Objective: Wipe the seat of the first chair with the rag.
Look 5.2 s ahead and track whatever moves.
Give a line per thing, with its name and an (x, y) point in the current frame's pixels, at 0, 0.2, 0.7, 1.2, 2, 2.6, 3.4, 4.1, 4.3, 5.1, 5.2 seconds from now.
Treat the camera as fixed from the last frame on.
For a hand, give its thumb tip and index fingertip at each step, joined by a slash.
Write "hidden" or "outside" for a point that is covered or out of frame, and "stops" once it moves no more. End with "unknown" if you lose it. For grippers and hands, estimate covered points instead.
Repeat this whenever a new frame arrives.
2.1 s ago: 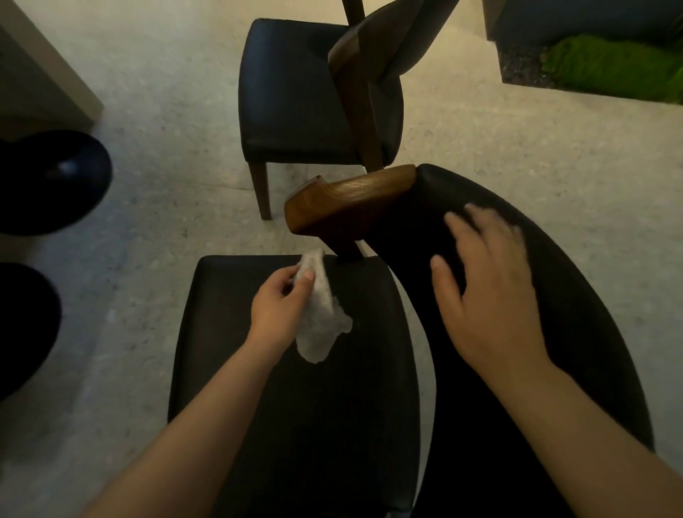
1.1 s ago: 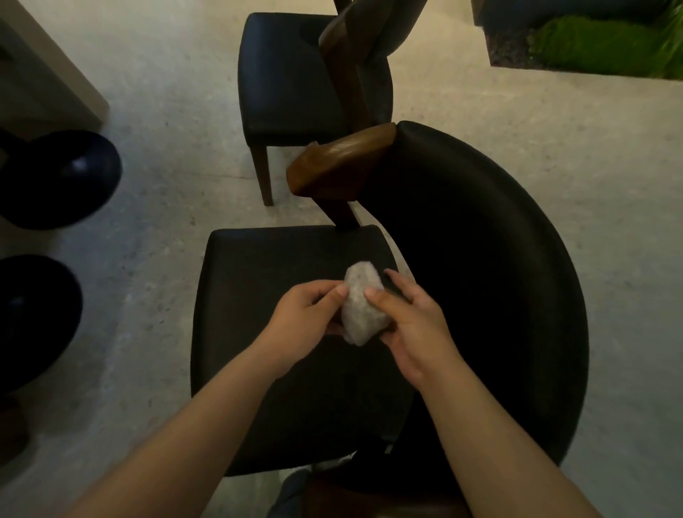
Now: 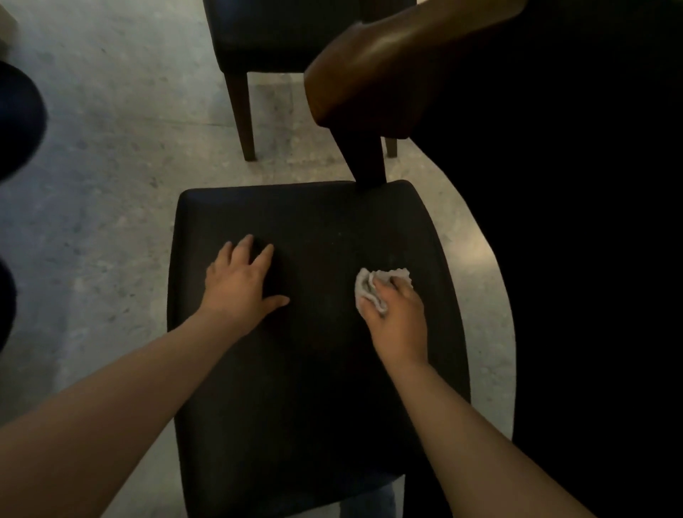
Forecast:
small white-grey rag: (377, 288) (370, 286) (399, 199) (384, 220) (376, 194) (360, 193) (328, 227) (322, 217) (320, 183) (292, 193) (290, 205)
left hand: (286, 297)/(271, 238) (294, 287)/(277, 225) (298, 291)/(278, 227) (299, 291)/(278, 227) (299, 290)/(278, 226) (300, 290)/(278, 226) (300, 290)/(277, 226) (271, 300)/(233, 230) stops
right hand: (365, 297)/(375, 273) (373, 285)/(378, 264) (401, 198)/(411, 181) (384, 219)/(387, 204) (377, 185)/(378, 177) (358, 191)/(356, 181) (326, 228)/(319, 214) (321, 212)/(316, 196) (318, 176)/(315, 163) (290, 194)/(286, 182) (286, 214)/(279, 200)

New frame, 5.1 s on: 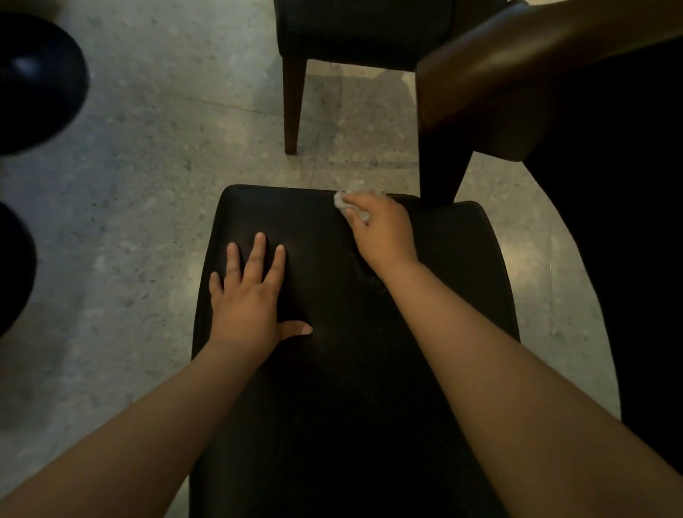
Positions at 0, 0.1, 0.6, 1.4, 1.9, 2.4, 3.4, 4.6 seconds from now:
small white-grey rag: (352, 204) (350, 219) (344, 204) (317, 218) (308, 207) (299, 195) (260, 184) (322, 248)
left hand: (311, 323)/(279, 240) (310, 324)/(278, 240) (296, 324)/(245, 247) (287, 320)/(226, 250) (286, 320)/(224, 249) (257, 327)/(190, 272) (257, 325)/(193, 273) (259, 331)/(195, 272)
right hand: (350, 205)/(346, 190) (344, 228)/(337, 210) (337, 204)/(336, 195) (309, 230)/(306, 211) (302, 222)/(296, 202) (296, 195)/(294, 179) (257, 181)/(253, 166) (319, 239)/(318, 220)

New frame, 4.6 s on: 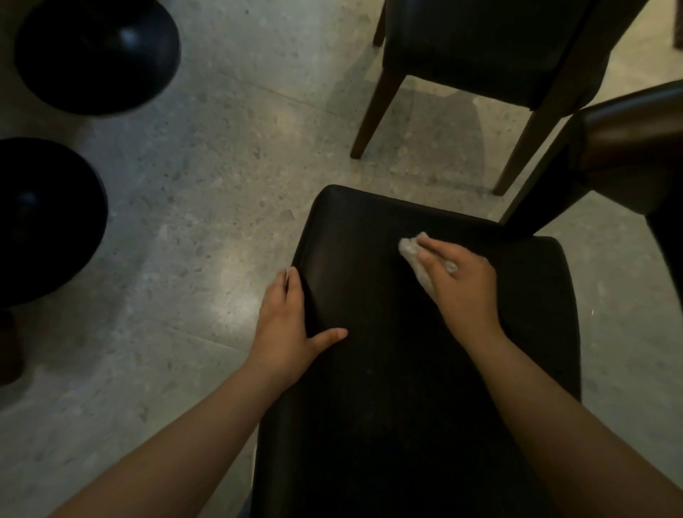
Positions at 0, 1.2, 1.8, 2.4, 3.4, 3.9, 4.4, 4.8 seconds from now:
small white-grey rag: (420, 261) (519, 296) (521, 305) (550, 321) (563, 307) (523, 284) (503, 289) (457, 311)
left hand: (345, 327)/(293, 261) (397, 373)/(359, 283) (397, 375)/(361, 284) (395, 375)/(358, 283) (395, 374)/(358, 283) (395, 372)/(359, 283) (395, 374)/(362, 283) (366, 374)/(325, 289)
right hand: (422, 252)/(419, 233) (505, 303)/(514, 281) (511, 310)/(517, 290) (544, 324)/(548, 308) (570, 308)/(573, 294) (528, 289)/(532, 268) (510, 292)/(512, 269) (459, 319)/(460, 293)

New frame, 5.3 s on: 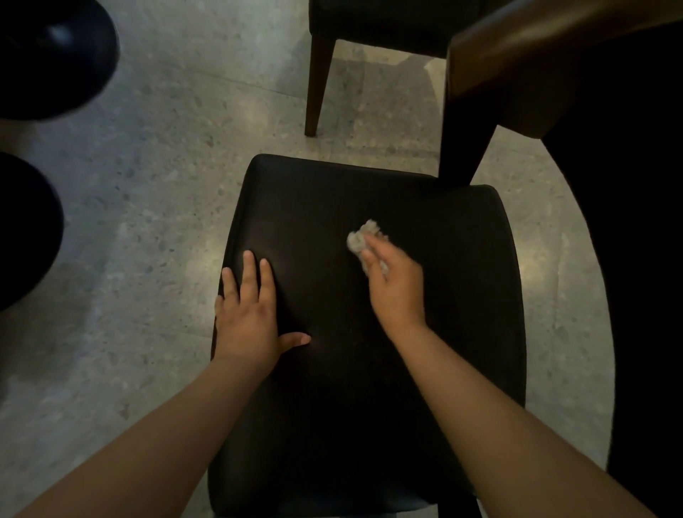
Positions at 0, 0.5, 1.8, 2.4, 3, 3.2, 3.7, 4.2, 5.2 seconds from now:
small white-grey rag: (365, 242) (368, 232) (300, 255) (290, 245) (273, 250) (297, 197) (267, 198) (240, 210) (446, 290)
left hand: (310, 331)/(260, 254) (310, 331)/(261, 255) (287, 340)/(229, 265) (285, 343)/(226, 271) (282, 347)/(226, 272) (259, 354)/(215, 285) (254, 353)/(216, 289) (256, 354)/(214, 291) (328, 363)/(314, 299)
right hand: (364, 253)/(363, 229) (368, 241)/(368, 219) (302, 258)/(300, 238) (293, 250)/(290, 229) (276, 249)/(273, 227) (300, 199)/(301, 177) (272, 203)/(268, 180) (245, 213)/(240, 193) (452, 284)/(456, 265)

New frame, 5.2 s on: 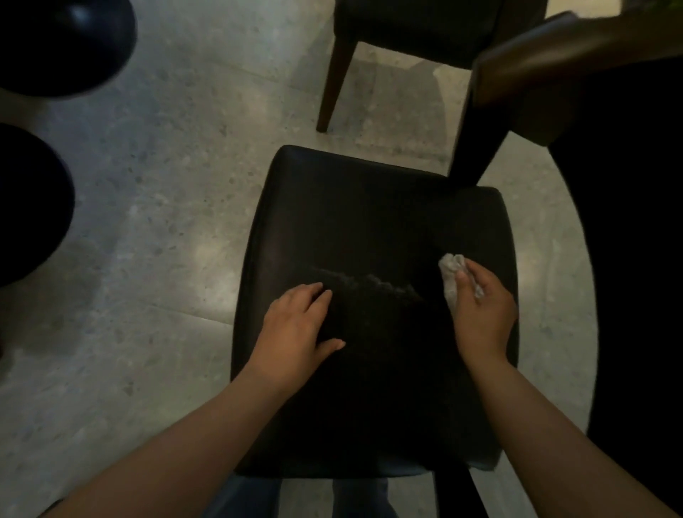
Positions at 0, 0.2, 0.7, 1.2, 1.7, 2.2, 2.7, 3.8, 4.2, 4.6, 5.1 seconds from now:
small white-grey rag: (454, 277) (484, 291) (507, 283) (514, 283) (451, 308) (451, 310) (415, 310) (390, 298) (410, 277) (410, 262) (369, 267)
left hand: (346, 337)/(334, 280) (371, 347)/(363, 283) (367, 358)/(357, 289) (368, 357)/(359, 288) (367, 359)/(358, 290) (370, 358)/(359, 289) (340, 357)/(316, 292) (339, 355)/(312, 288) (321, 363)/(288, 300) stops
right hand: (460, 271)/(463, 256) (493, 289)/(494, 274) (517, 280)/(518, 271) (522, 285)/(522, 271) (459, 307)/(457, 291) (450, 313)/(454, 296) (416, 312)/(419, 295) (392, 305)/(393, 284) (409, 283)/(413, 264) (415, 262)/(417, 244) (375, 272)/(375, 251)

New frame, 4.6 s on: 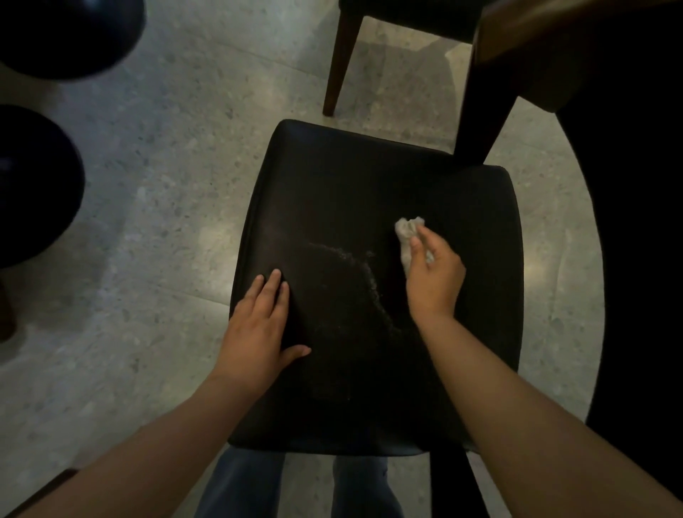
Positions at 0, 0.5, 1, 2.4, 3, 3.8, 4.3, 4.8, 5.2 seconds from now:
small white-grey rag: (410, 238) (367, 242) (349, 249) (294, 256) (275, 258) (277, 219) (254, 215) (260, 276) (314, 279)
left hand: (314, 340)/(285, 273) (314, 340)/(285, 274) (308, 345)/(284, 278) (280, 351)/(256, 286) (265, 358)/(232, 299) (264, 356)/(230, 300) (258, 364)/(227, 312) (217, 384)/(197, 336) (65, 388)/(27, 303)
right hand: (415, 238)/(418, 220) (373, 247)/(374, 226) (356, 251)/(356, 231) (296, 263)/(292, 242) (282, 255)/(279, 236) (278, 229)/(273, 208) (256, 218)/(252, 203) (261, 267)/(256, 250) (317, 265)/(311, 224)

